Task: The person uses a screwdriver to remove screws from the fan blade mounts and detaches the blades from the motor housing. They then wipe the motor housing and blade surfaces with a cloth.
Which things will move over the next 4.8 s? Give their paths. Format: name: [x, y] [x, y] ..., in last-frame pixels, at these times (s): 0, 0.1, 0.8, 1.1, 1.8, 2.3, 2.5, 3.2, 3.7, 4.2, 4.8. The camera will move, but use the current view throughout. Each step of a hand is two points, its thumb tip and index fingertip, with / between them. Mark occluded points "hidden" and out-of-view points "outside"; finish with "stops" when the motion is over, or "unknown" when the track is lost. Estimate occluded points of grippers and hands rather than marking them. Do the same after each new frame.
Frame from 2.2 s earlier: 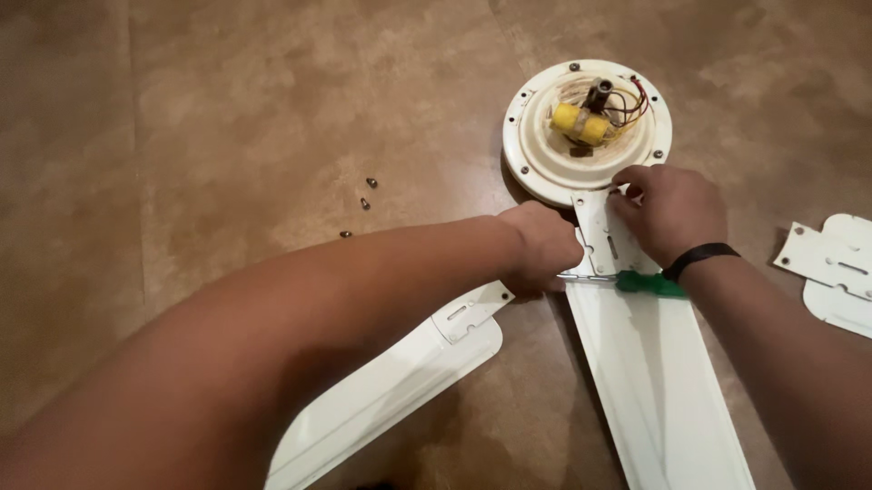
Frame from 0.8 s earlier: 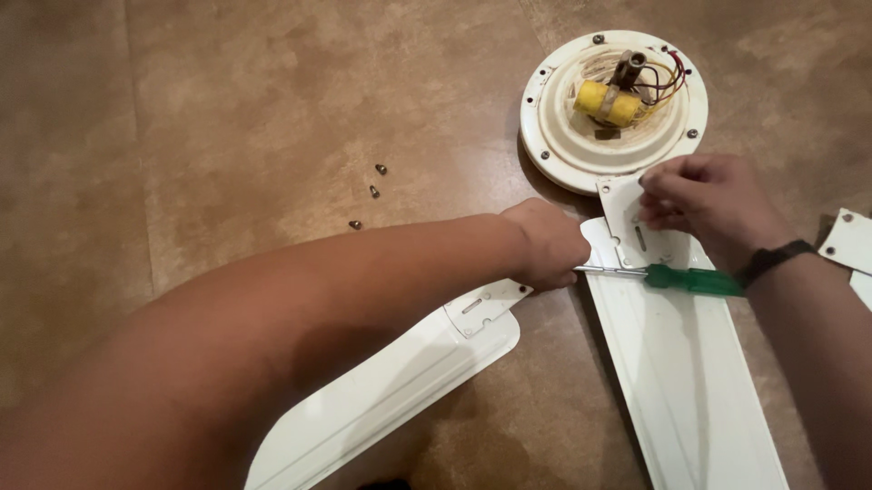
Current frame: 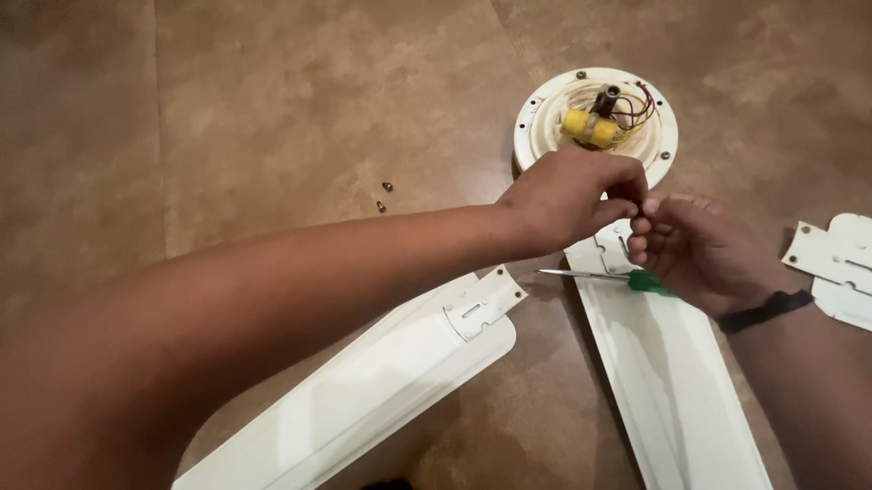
small dark metal screw: [640, 208] [639, 202] [583, 183] [517, 186] [401, 263] [349, 297] [347, 297] [348, 300] [333, 315] stops
left hand: [632, 212]/[636, 197] [631, 206]/[632, 195] [572, 191]/[569, 175] [524, 188]/[525, 180] [354, 295]/[358, 285] [361, 307]/[361, 295] [360, 308]/[362, 296] [360, 311]/[365, 296] [354, 232]/[356, 224] [366, 215]/[369, 203] [379, 217]/[382, 203]
right hand: [655, 201]/[644, 211] [653, 201]/[640, 210] [601, 180]/[577, 189] [537, 186]/[529, 203] [402, 283]/[404, 280] [391, 305]/[393, 299] [388, 309]/[390, 305] [386, 306]/[389, 302] [404, 246]/[415, 242] [395, 221]/[404, 224] [408, 213]/[415, 216]

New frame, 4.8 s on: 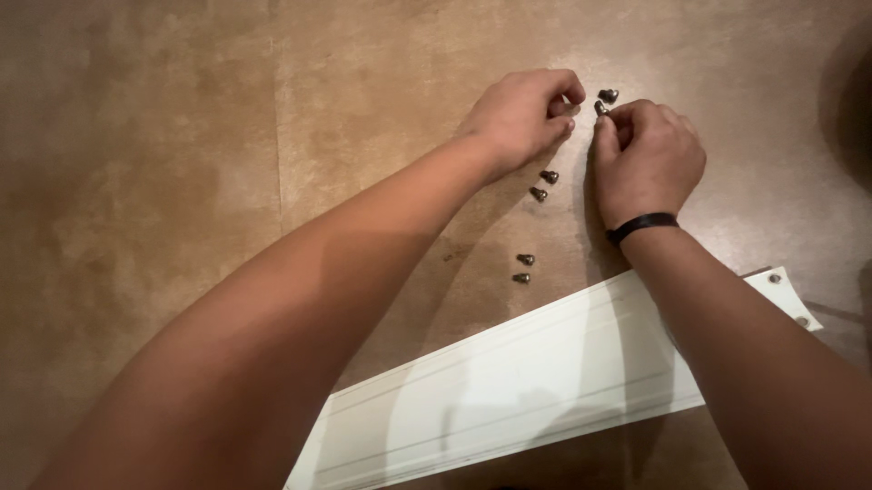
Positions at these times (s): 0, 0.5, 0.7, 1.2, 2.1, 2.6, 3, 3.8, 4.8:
left hand: [566, 126]/[571, 104] [581, 116]/[586, 99] [583, 116]/[589, 100] [592, 112]/[594, 92] [758, 207]/[779, 178] outside/[841, 153] [826, 210]/[835, 206] [837, 295]/[830, 296] outside
right hand: [604, 121]/[613, 128] [613, 118]/[617, 118] [617, 120]/[620, 119] [614, 126]/[619, 122] outside outside outside outside outside

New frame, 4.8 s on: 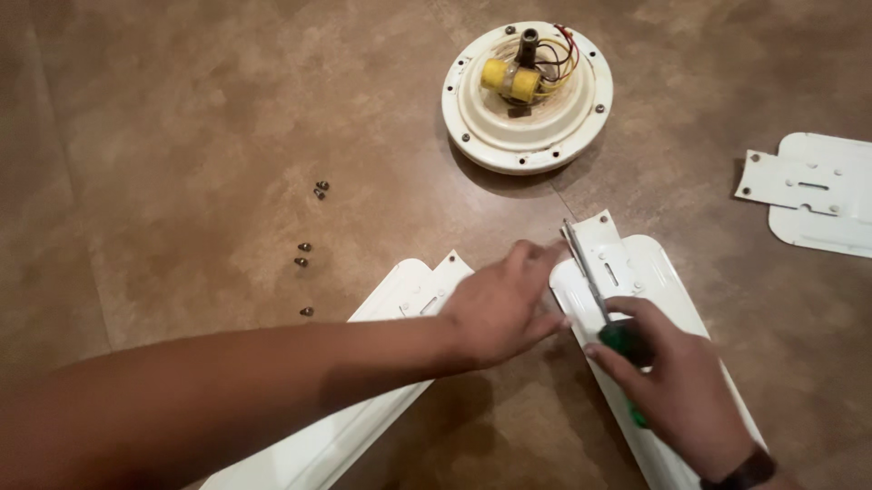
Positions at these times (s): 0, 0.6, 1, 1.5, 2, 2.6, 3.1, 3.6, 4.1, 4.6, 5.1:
green-handled screwdriver: [609, 327] [615, 350] [607, 328] [814, 317] outside outside [869, 250] [713, 176] [690, 95] [709, 97] [715, 111]
white fan blade: [661, 374] [645, 333] stops
beige cloth rag: hidden hidden outside outside outside outside outside [851, 240] [776, 220] [803, 239] [670, 204]
left hand: [559, 319]/[555, 249] [638, 322]/[626, 323] [708, 280]/[726, 276] outside/[861, 349] outside outside outside [745, 163]/[735, 162] [693, 76]/[678, 73] [698, 60]/[685, 55] [657, 141]/[661, 195]
right hand: [588, 346]/[605, 308] [602, 366]/[641, 359] [713, 378]/[722, 369] outside outside outside outside [762, 244]/[759, 221] [744, 307]/[756, 270] [761, 311]/[771, 273] [682, 191]/[637, 200]

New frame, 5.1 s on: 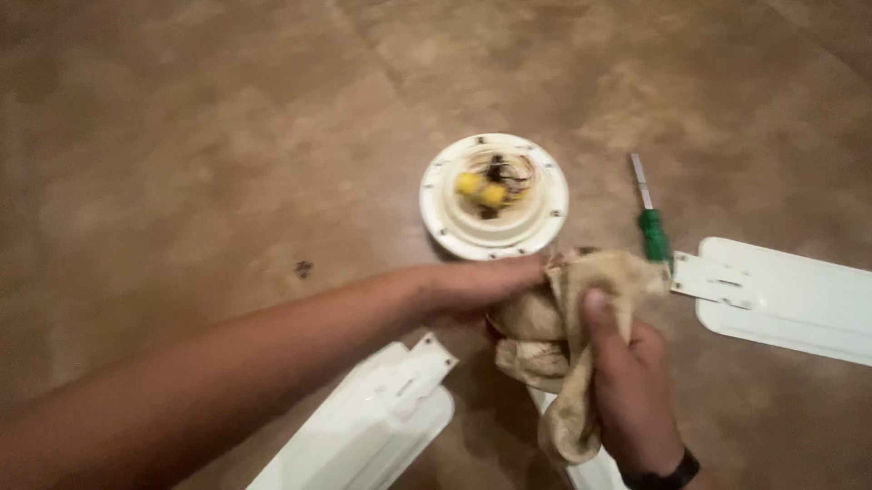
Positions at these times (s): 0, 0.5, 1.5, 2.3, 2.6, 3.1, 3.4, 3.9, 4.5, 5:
round white fan motor housing: [493, 196] [493, 196] [486, 201] [495, 195] [491, 202] [488, 194] [491, 196] [491, 194] [474, 197] [467, 206]
beige cloth rag: [570, 333] [470, 308] [534, 200] [560, 212] [557, 210] [558, 226] [562, 199] [556, 234] [546, 230] [547, 211]
left hand: [575, 258]/[589, 297] [488, 242]/[495, 248] [469, 244]/[478, 167] [472, 244]/[465, 166] [476, 252]/[456, 151] [475, 253]/[447, 155] [472, 252]/[446, 156] [485, 246]/[447, 157] [472, 265]/[426, 195] [453, 255]/[441, 161]
right hand: [603, 298]/[570, 299] [509, 282]/[480, 265] [535, 205]/[540, 177] [568, 203]/[575, 170] [555, 198]/[559, 172] [559, 245]/[559, 223] [556, 229]/[555, 201] [556, 235]/[553, 206] [544, 239]/[540, 203] [544, 216]/[535, 194]

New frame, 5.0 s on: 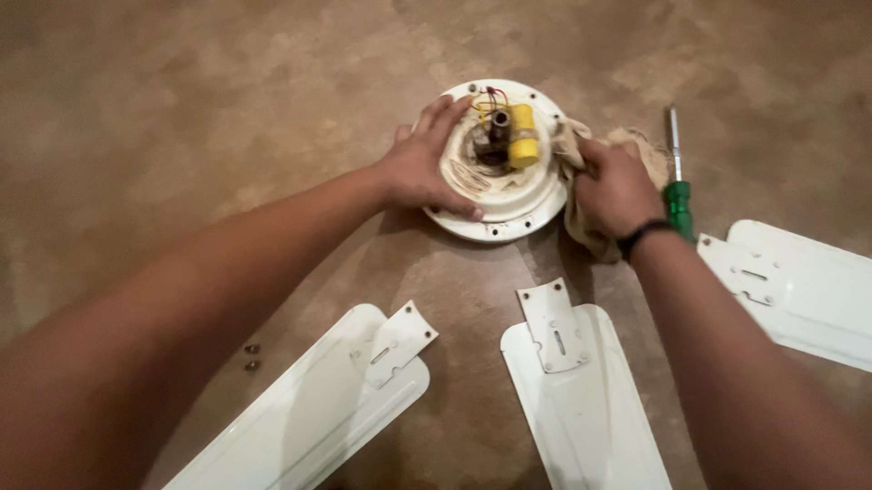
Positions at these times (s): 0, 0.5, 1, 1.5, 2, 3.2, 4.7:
round white fan motor housing: [492, 161] [496, 160] [501, 175] [498, 181] [503, 179] [497, 171] [491, 195]
beige cloth rag: [593, 177] [577, 231] [601, 175] [601, 205] [589, 241] [597, 208] [588, 190]
left hand: [471, 219]/[464, 101] [525, 210]/[442, 126] [519, 254]/[481, 171] [499, 244]/[457, 159] [499, 244]/[442, 132] [451, 222]/[414, 142] [465, 290]/[425, 187]
right hand: [583, 179]/[574, 149] [541, 252]/[545, 213] [606, 160]/[598, 125] [575, 234]/[570, 194] [548, 257]/[559, 216] [567, 244]/[567, 196] [574, 218]/[569, 179]

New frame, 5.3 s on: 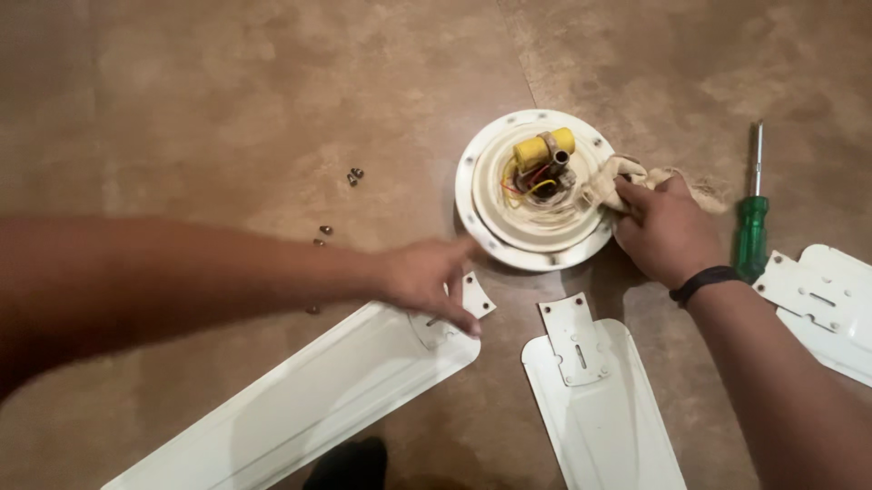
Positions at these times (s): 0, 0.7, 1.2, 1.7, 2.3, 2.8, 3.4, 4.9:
round white fan motor housing: [537, 189] [534, 212] [536, 203] [528, 200] [516, 231] [518, 217] [507, 233] [496, 208]
beige cloth rag: [638, 184] [622, 181] [613, 152] [586, 225] [594, 202] [603, 209] [597, 212] [596, 192]
left hand: [476, 298]/[471, 206] [489, 266]/[472, 163] [509, 266]/[489, 147] [510, 254]/[482, 149] [500, 241]/[509, 196] [543, 203]/[515, 179] [508, 210]/[519, 204] [534, 166]/[504, 171]
right hand: [626, 221]/[620, 183] [614, 221]/[601, 181] [592, 201]/[571, 172] [566, 279]/[542, 252] [582, 252]/[563, 212] [581, 255]/[563, 211] [585, 263]/[565, 222] [590, 222]/[577, 185]

